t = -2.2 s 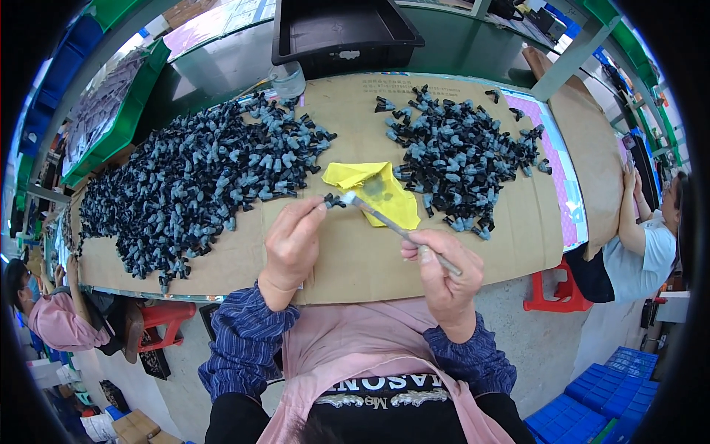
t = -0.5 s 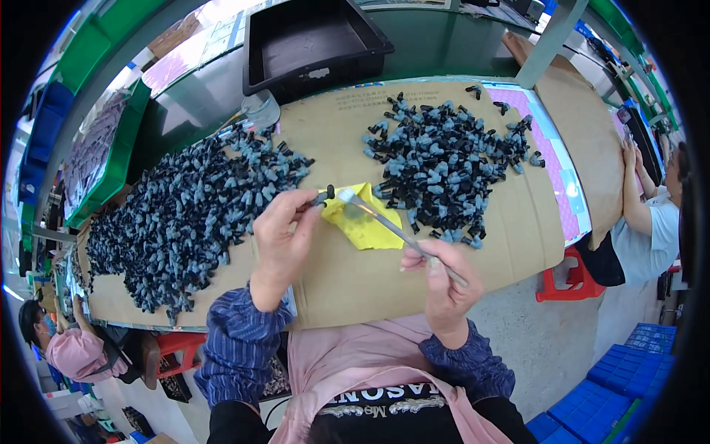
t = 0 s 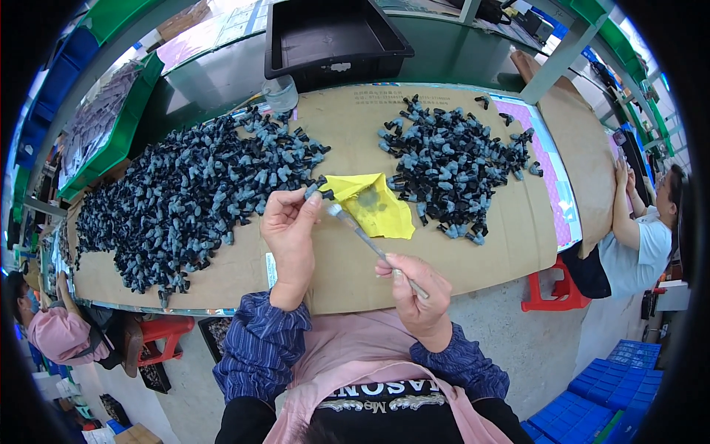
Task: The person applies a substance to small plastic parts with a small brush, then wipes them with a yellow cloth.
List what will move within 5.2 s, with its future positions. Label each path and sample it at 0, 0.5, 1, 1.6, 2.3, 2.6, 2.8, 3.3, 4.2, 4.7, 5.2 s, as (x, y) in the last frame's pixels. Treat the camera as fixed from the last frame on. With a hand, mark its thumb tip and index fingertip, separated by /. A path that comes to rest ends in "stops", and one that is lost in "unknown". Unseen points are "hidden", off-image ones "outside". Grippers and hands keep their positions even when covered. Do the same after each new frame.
small brush with white bristles: (378, 251) (400, 238) (391, 245) (382, 227) (364, 223) (359, 224) (369, 210) (368, 218) (457, 227) (405, 134) (299, 68)
small black and gray plastic part: (317, 189) (329, 205) (337, 231) (330, 231) (309, 218) (309, 215) (307, 215) (306, 217) hidden hidden hidden
small black and gray plastic part: hidden hidden hidden hidden hidden hidden hidden hidden (382, 131) (330, 172) (341, 180)
left hand: (316, 199)/(308, 194) (323, 218)/(319, 210) (318, 251)/(331, 245) (312, 252)/(321, 248) (296, 233)/(301, 222) (297, 228)/(296, 219) (297, 229)/(294, 218) (297, 229)/(291, 218) (372, 138)/(378, 129) (328, 182)/(325, 171) (342, 189)/(337, 176)
right hand: (400, 268)/(390, 253) (419, 259)/(415, 242) (411, 257)/(400, 244) (397, 235)/(385, 225) (391, 235)/(374, 222) (388, 232)/(368, 220) (391, 223)/(373, 211) (394, 233)/(377, 219) (489, 242)/(478, 230) (432, 145)/(425, 131) (305, 61)/(305, 61)

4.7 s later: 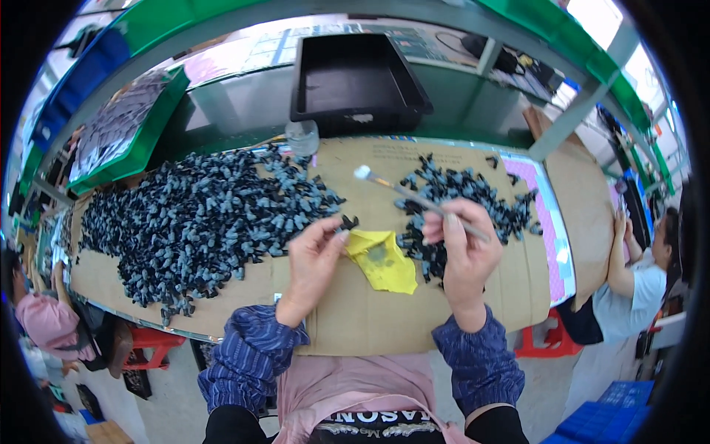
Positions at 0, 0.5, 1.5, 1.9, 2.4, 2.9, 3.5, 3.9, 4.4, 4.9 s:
small brush with white bristles: (423, 203) (327, 116) (317, 116) (315, 129) (316, 130) (321, 136) (319, 129) (385, 152) (415, 259) (399, 280)
small black and gray plastic part: (346, 224) (357, 235) (361, 239) (361, 239) (359, 239) (359, 239) (359, 239) (335, 224) (337, 224) (345, 230)
left hand: (344, 234)/(341, 223) (357, 243)/(353, 231) (361, 246)/(358, 234) (361, 246)/(358, 234) (360, 247)/(358, 235) (359, 247)/(358, 235) (359, 249)/(357, 236) (337, 237)/(330, 226) (335, 235)/(331, 222) (339, 238)/(337, 225)
right hand: (447, 216)/(442, 202) (333, 110)/(333, 109) (323, 111)/(323, 109) (326, 135)/(320, 129) (317, 134)/(321, 128) (343, 140)/(324, 141) (320, 137)/(321, 129) (410, 153)/(404, 147) (430, 265)/(425, 256) (416, 302)/(405, 293)

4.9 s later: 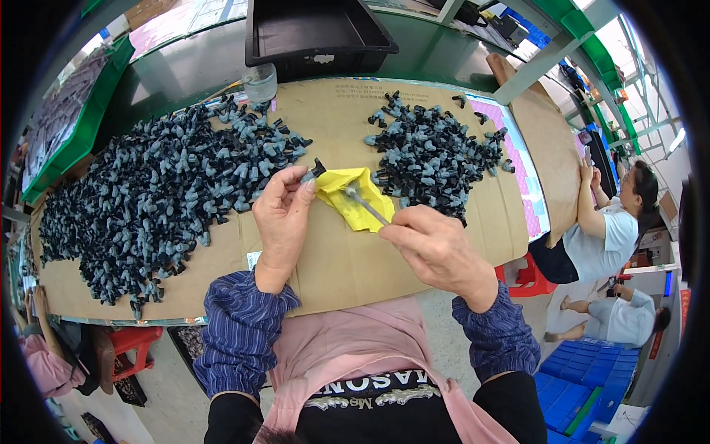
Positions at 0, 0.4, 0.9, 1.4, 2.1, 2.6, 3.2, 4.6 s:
small brush with white bristles: (380, 218) (400, 199) (408, 222) (394, 238) (413, 226) (399, 231) (415, 232) (397, 202)
small black and gray plastic part: (313, 173) (320, 200) (325, 200) (324, 193) (332, 197) (333, 198) (330, 196) (324, 200)
left hand: (307, 183)/(303, 169) (312, 204)/(314, 198) (323, 211)/(315, 203) (320, 202)/(317, 199) (317, 215)/(327, 202) (314, 222)/(331, 203) (316, 212)/(325, 200) (313, 203)/(315, 201)
right hand: (402, 240)/(390, 230) (408, 213)/(403, 201) (417, 234)/(416, 224) (403, 258)/(404, 245) (420, 247)/(423, 232) (406, 254)/(407, 239) (424, 249)/(426, 238) (405, 209)/(403, 201)

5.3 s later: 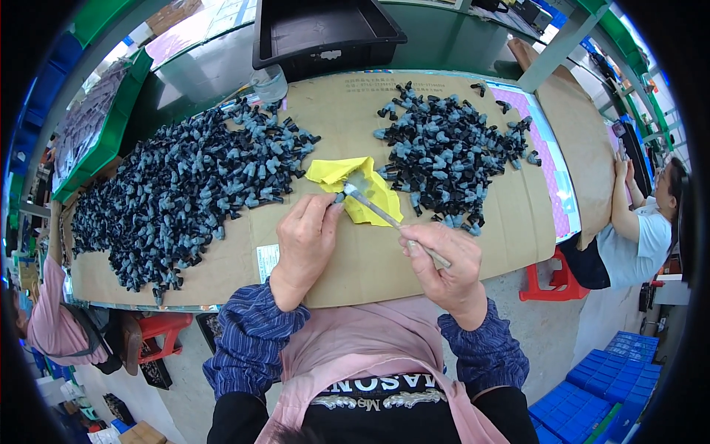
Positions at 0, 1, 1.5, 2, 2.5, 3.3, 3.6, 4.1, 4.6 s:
small brush with white bristles: (396, 224) (459, 206) (399, 179) (352, 161) (349, 167) (355, 178) (340, 171) (353, 161) (367, 152)
left hand: (338, 207)/(332, 199) (333, 214)/(339, 201) (332, 207)/(333, 196) (327, 204)/(329, 192) (326, 200)/(327, 188) (330, 200)/(331, 189) (328, 201)/(331, 189) (322, 211)/(328, 199) (322, 212)/(324, 199)
right hand: (410, 244)/(405, 230) (497, 184)/(470, 194) (353, 168)/(344, 157) (352, 170)/(349, 164) (348, 180)/(339, 176) (358, 182)/(337, 180) (343, 181)/(337, 178) (351, 177)/(348, 172) (360, 172)/(362, 167)

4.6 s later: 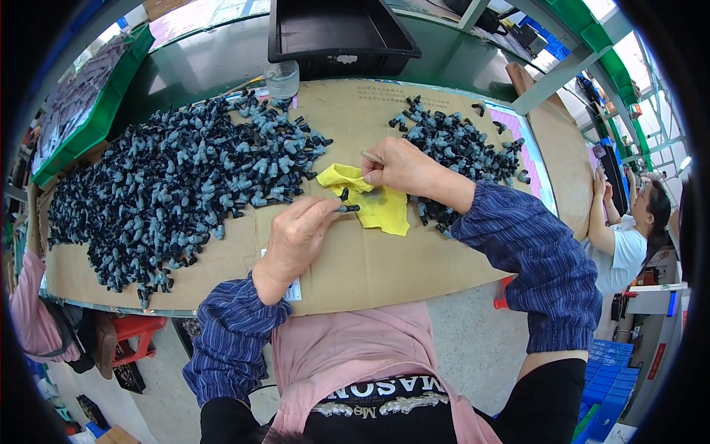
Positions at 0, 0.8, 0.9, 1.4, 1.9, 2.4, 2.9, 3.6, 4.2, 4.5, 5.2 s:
small brush with white bristles: (377, 160) (461, 185) (493, 194) (472, 241) (466, 230) (447, 223) (409, 226) (417, 238) (463, 191) (444, 176) (363, 205)
small black and gray plastic part: (345, 204) (257, 180) hidden hidden hidden hidden hidden hidden hidden hidden hidden
small black and gray plastic part: hidden hidden hidden (387, 121) (375, 128) (353, 179) (350, 183) (350, 182) (351, 198) (350, 195) (343, 196)
left hand: (332, 216)/(337, 203) (252, 185)/(251, 177) (201, 178)/(201, 158) (384, 114)/(383, 107) (370, 123)/(368, 113) (346, 187)/(343, 175) (345, 189)/(341, 183) (342, 184)/(340, 181) (343, 195)/(339, 194) stops
right hand: (370, 179)/(371, 174) (432, 122)/(416, 131) (516, 120)/(484, 124) (520, 214)/(488, 215) (516, 228)/(483, 229) (466, 237)/(459, 225) (416, 248)/(415, 230) (421, 255)/(423, 239) (471, 190)/(466, 186) (442, 145)/(432, 147) (372, 212)/(354, 202)

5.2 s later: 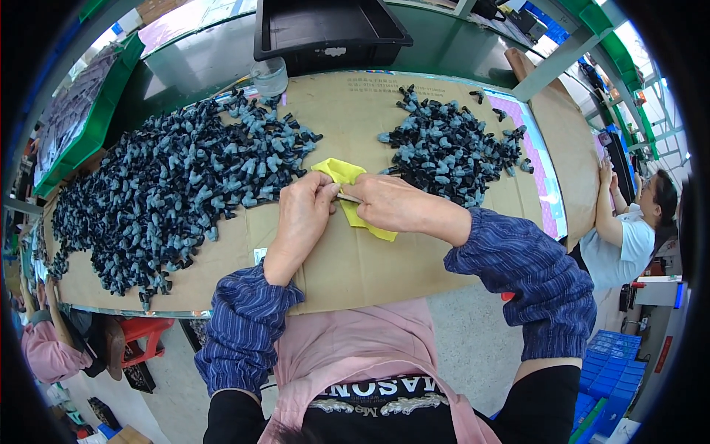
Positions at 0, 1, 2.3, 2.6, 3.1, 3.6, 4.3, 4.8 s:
small brush with white bristles: (357, 201) (439, 194) (430, 247) (427, 247) (452, 232) (441, 197) (405, 199) (400, 215)
small black and gray plastic part: (336, 193) (342, 201) (340, 213) (342, 214) (348, 217) (349, 210) (343, 192) (353, 207)
left hand: (335, 186)/(332, 188) (326, 214)/(332, 206) (328, 237)/(344, 223) (331, 227)/(339, 219) (327, 230)/(339, 222) (341, 214)/(338, 209) (329, 200)/(328, 195) (334, 225)/(345, 215)
right hand: (366, 208)/(349, 198) (407, 160)/(392, 175) (449, 253)/(440, 246) (444, 256)/(435, 247) (480, 225)/(460, 222) (468, 184)/(448, 192) (409, 208)/(405, 197) (414, 234)/(401, 224)

